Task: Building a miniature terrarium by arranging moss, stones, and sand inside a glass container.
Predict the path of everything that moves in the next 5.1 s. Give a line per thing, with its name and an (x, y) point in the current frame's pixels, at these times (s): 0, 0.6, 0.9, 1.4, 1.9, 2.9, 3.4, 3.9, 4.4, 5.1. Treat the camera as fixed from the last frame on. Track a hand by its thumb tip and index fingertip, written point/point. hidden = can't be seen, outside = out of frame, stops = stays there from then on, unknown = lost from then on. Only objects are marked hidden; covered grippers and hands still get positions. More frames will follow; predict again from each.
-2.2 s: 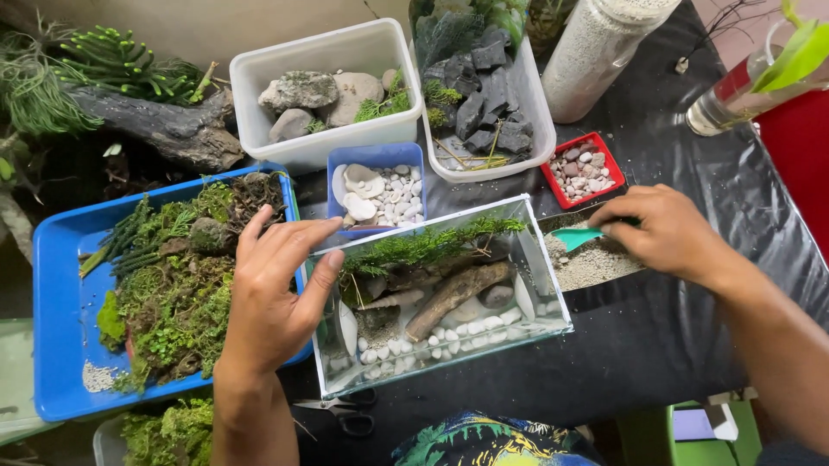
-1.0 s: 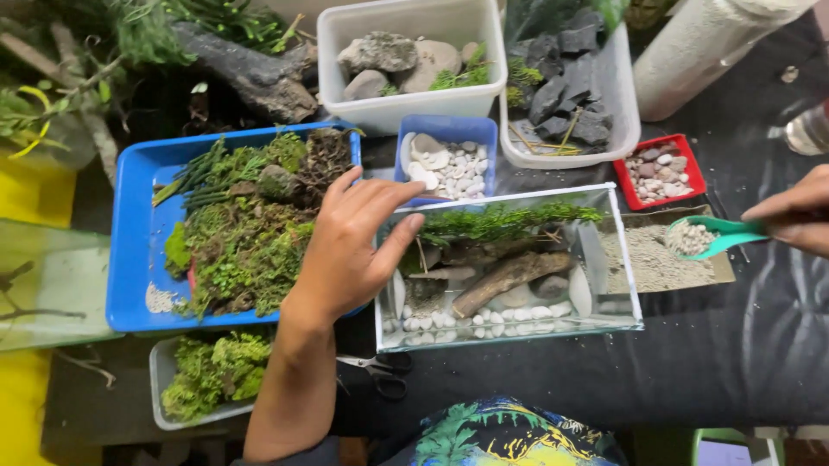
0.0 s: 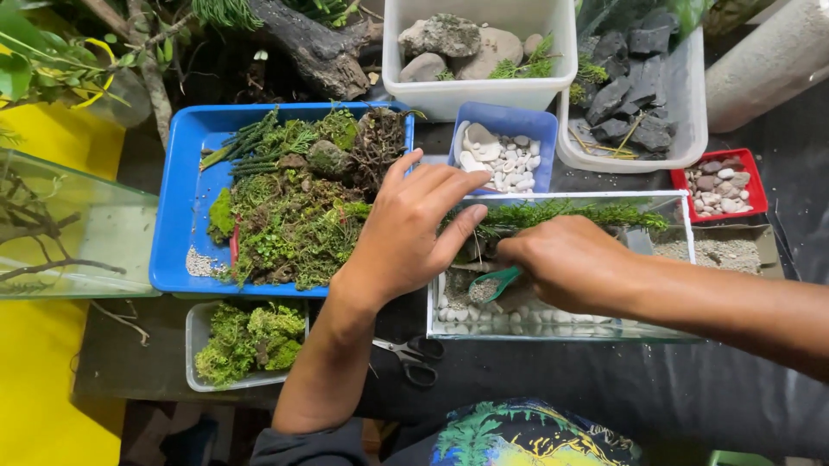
green plastic spoon: (501, 280) (490, 281) (478, 282) (477, 284) (478, 286) (474, 290) (507, 275) (548, 278) (788, 213) (729, 258)
right hand: (506, 310)/(513, 271) (514, 274)/(521, 275) (502, 280)/(515, 282) (499, 292)/(512, 290) (496, 298)/(515, 295) (498, 293)/(511, 293) (531, 271)/(550, 274) (576, 264)/(587, 272) outside (776, 255)/(748, 252)

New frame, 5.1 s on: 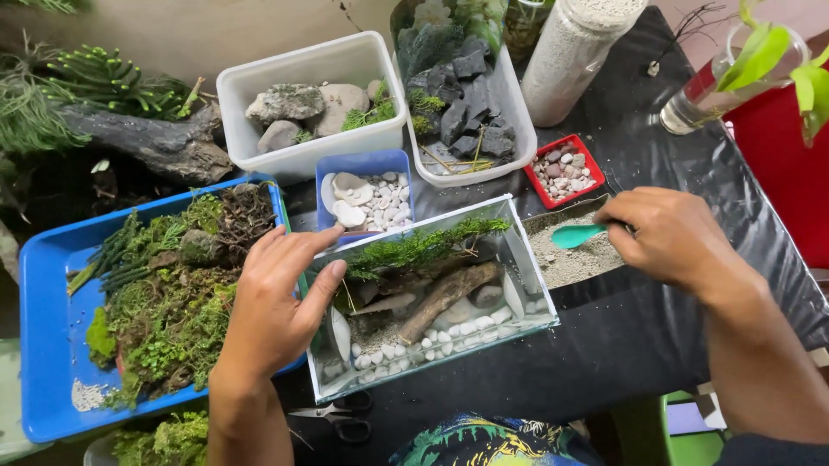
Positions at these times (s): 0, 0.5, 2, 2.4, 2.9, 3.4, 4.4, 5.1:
green plastic spoon: (587, 233) (580, 230) (610, 221) (567, 250) (466, 298) (457, 308) (592, 219) (573, 222)
left hand: (339, 267)/(342, 235) (375, 278)/(363, 287) (431, 284)/(424, 284) (400, 305)/(400, 288) (385, 313)/(392, 286) (391, 313)/(397, 284) (396, 308)/(402, 281) (401, 305)/(404, 280)
right hand: (617, 222)/(600, 224) (604, 220)/(589, 221) (641, 215)/(628, 209) (599, 227)/(581, 225) (490, 273)/(482, 281) (485, 287)/(493, 300) (625, 209)/(611, 201) (615, 206)/(594, 214)

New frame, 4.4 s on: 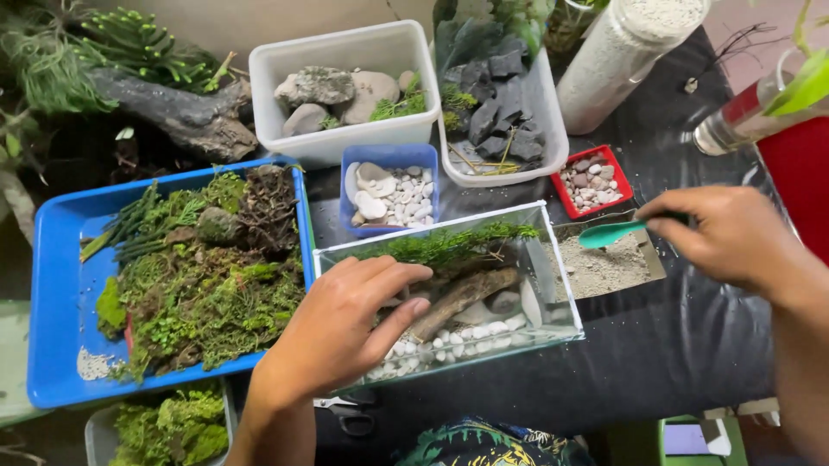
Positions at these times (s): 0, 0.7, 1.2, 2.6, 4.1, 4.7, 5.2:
green plastic spoon: (619, 230) (598, 232) (603, 231) (656, 229) (458, 272) (517, 248) (626, 225)
left hand: (424, 304)/(430, 277) (429, 302)/(432, 277) (428, 302)/(430, 275) (411, 298)/(417, 277) (412, 298)/(412, 275) (410, 294)/(412, 272) (420, 296)/(424, 274)
right hand: (655, 223)/(640, 215) (644, 220)/(621, 225) (628, 221)/(617, 225) (711, 214)/(687, 220) (500, 267)/(481, 261) (575, 251)/(554, 242) (671, 213)/(649, 209)

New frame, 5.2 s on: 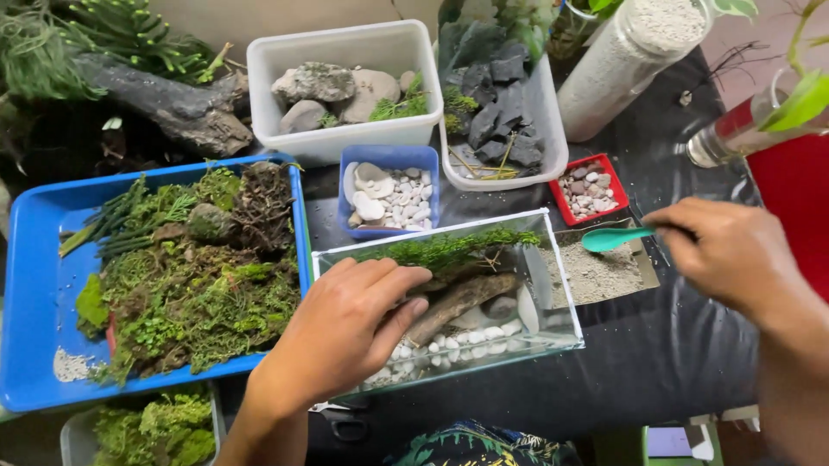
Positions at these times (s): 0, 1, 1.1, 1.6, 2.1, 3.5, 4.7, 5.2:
green plastic spoon: (622, 236) (582, 249) (580, 248) (580, 248) (611, 256) (443, 310) (440, 314) (428, 316)
left hand: (423, 305)/(426, 282) (419, 302)/(423, 279) (416, 300)/(419, 277) (385, 285)/(388, 265) (389, 289)/(392, 266) (389, 296)/(392, 274) stops
right hand: (666, 226)/(645, 221) (613, 257)/(617, 254) (619, 247)/(628, 265) (616, 258)/(618, 260) (628, 274)/(626, 251) (492, 302)/(483, 303) (479, 305)/(477, 308) (462, 307)/(470, 309)

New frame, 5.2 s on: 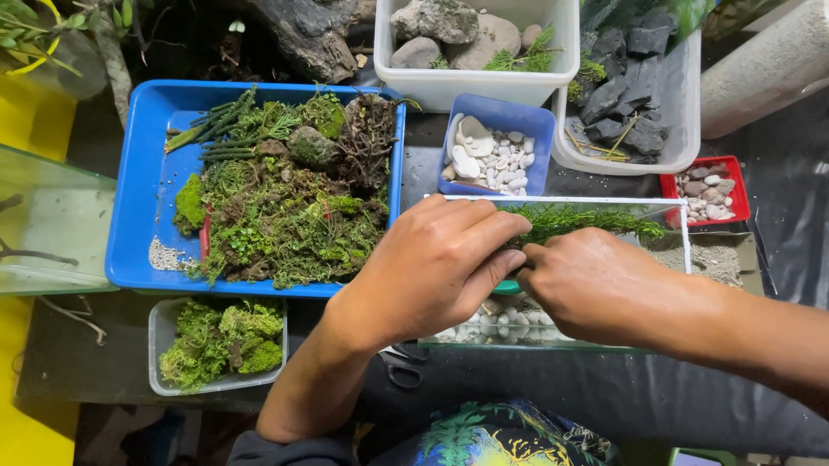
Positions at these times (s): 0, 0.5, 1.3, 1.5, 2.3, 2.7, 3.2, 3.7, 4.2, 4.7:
green plastic spoon: (508, 286) (500, 284) (652, 270) (704, 260) (705, 266) (703, 264) (730, 255) (731, 253) (701, 267) (717, 261)
left hand: (518, 254)/(522, 231) (518, 252)/(521, 232) (471, 305)/(482, 306) (461, 293)/(465, 302) (492, 271)/(480, 281) (492, 271)/(485, 279) (481, 288)/(470, 305) (453, 294)/(449, 298) (448, 297)/(447, 304) (449, 301)/(446, 304)
right hand: (548, 285)/(555, 288) (530, 281)/(539, 289) (706, 291)/(686, 262) (755, 284)/(733, 259) (749, 290)/(728, 269) (744, 290)/(727, 267) (771, 282)/(751, 258) (779, 269)/(762, 256) (743, 281)/(733, 275) (757, 270)/(757, 276)

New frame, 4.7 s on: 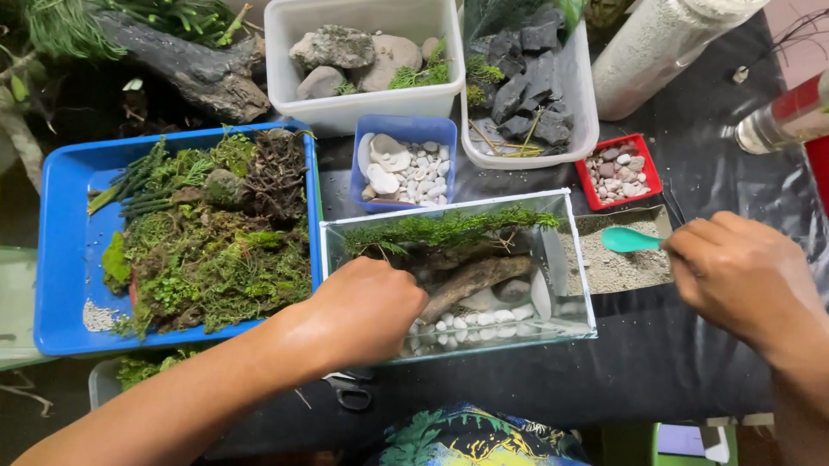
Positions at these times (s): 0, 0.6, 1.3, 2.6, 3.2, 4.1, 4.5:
green plastic spoon: (639, 241) (618, 237) (631, 248) (461, 288) (438, 289) (429, 288) (437, 283)
left hand: (382, 321)/(380, 324) (383, 319)/(384, 322) (384, 316)/(390, 317) (355, 316)/(370, 325) (363, 310)/(379, 319) (369, 311)/(384, 321) (373, 311)/(384, 325)
right hand: (674, 244)/(676, 250) (650, 244)/(655, 259) (677, 269)/(668, 262) (527, 286)/(520, 293) (492, 282)/(486, 293) (474, 283)/(478, 290) (474, 283)/(476, 287)

